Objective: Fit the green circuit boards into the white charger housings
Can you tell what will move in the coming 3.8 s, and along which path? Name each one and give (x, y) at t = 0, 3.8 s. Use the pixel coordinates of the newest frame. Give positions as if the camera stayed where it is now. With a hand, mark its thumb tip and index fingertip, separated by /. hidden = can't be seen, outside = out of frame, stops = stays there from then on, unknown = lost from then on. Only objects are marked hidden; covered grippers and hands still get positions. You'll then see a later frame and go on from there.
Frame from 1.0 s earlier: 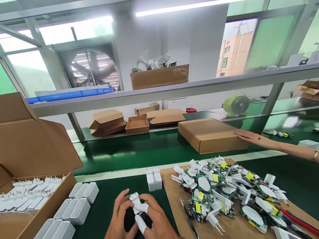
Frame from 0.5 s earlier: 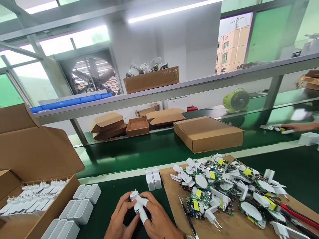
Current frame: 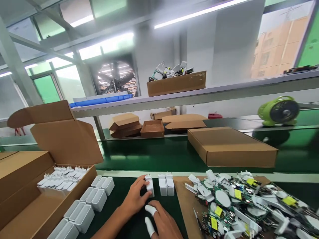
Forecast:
closed flat cardboard box: (21, 170) (62, 181)

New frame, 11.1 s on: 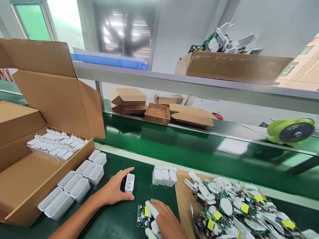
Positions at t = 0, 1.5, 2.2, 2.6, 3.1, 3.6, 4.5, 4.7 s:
white charger housing: (130, 183) (134, 188) (134, 189) (134, 189) (133, 189) (137, 190) (142, 190) (143, 190)
green circuit board with white plug cap: (145, 216) (142, 189) (141, 190) (141, 189) (141, 189) (142, 191) (138, 188) (138, 189)
left hand: (131, 198)/(133, 169) (131, 192)/(136, 171) (130, 194)/(137, 173) (130, 194)/(137, 173) (131, 194)/(137, 172) (135, 199)/(139, 174) (134, 189)/(136, 168) (135, 194)/(133, 166)
right hand: outside/(143, 205) (155, 206)/(149, 184) (155, 210)/(147, 184) (154, 209)/(147, 184) (155, 211)/(147, 184) (150, 208)/(147, 184) (150, 203)/(139, 189) (150, 203)/(139, 189)

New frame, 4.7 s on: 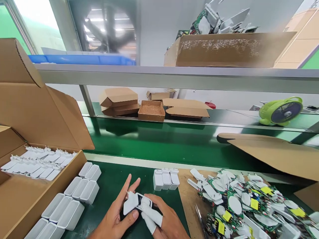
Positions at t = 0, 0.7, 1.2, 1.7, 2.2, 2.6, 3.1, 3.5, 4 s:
white charger housing: (144, 203) (143, 207) (143, 204) (139, 207) (136, 219) (137, 219) (144, 208) (143, 204) (143, 188)
left hand: (135, 210)/(129, 176) (136, 205)/(129, 179) (135, 206)/(130, 180) (136, 208)/(129, 179) outside/(130, 188) outside/(131, 190) (141, 215)/(140, 211) (142, 211)/(143, 208) (145, 196)/(144, 194)
right hand: (153, 216)/(139, 203) (150, 218)/(137, 205) (149, 217)/(138, 207) (153, 222)/(138, 206) (143, 207)/(138, 210) (140, 207)/(136, 213) (148, 216)/(148, 193) (148, 219)/(147, 194) (178, 195)/(180, 176)

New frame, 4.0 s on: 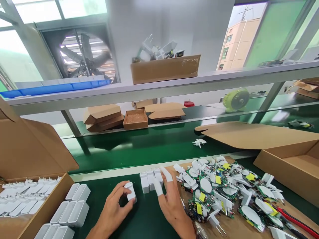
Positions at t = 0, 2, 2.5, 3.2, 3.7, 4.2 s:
white charger housing: (130, 192) (134, 175) stops
white charger housing: (82, 193) (125, 208) (126, 209) (128, 209) (123, 207) (122, 211)
green circuit board with white plug cap: (199, 143) (199, 143) (175, 147) (159, 195) (132, 213) (134, 206)
left hand: (132, 199)/(131, 197) (125, 205)/(119, 218) unknown
right hand: (159, 188)/(158, 171) (187, 140)/(184, 132) (175, 144)/(175, 142) (165, 197)/(151, 189) (140, 226)/(133, 202) (147, 217)/(134, 200)

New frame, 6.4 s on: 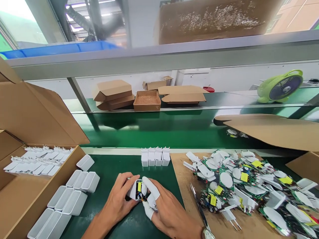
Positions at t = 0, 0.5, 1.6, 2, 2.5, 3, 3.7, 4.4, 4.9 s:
white charger housing: (133, 190) (133, 190) (139, 190) (143, 192) (142, 193) (142, 193) (139, 187) stops
left hand: (136, 192)/(139, 176) (138, 193)/(140, 177) (131, 193)/(136, 182) (136, 204)/(135, 176) (137, 181)/(141, 183) (137, 188)/(144, 175) (139, 213)/(133, 178) (139, 190)/(135, 180) (134, 193)/(135, 177)
right hand: (154, 209)/(141, 181) (154, 210)/(141, 182) (151, 196)/(139, 190) (147, 197)/(140, 190) (158, 203)/(147, 197) (154, 197)/(141, 191) (156, 200)/(141, 192) (151, 196)/(139, 185) (155, 197)/(141, 186)

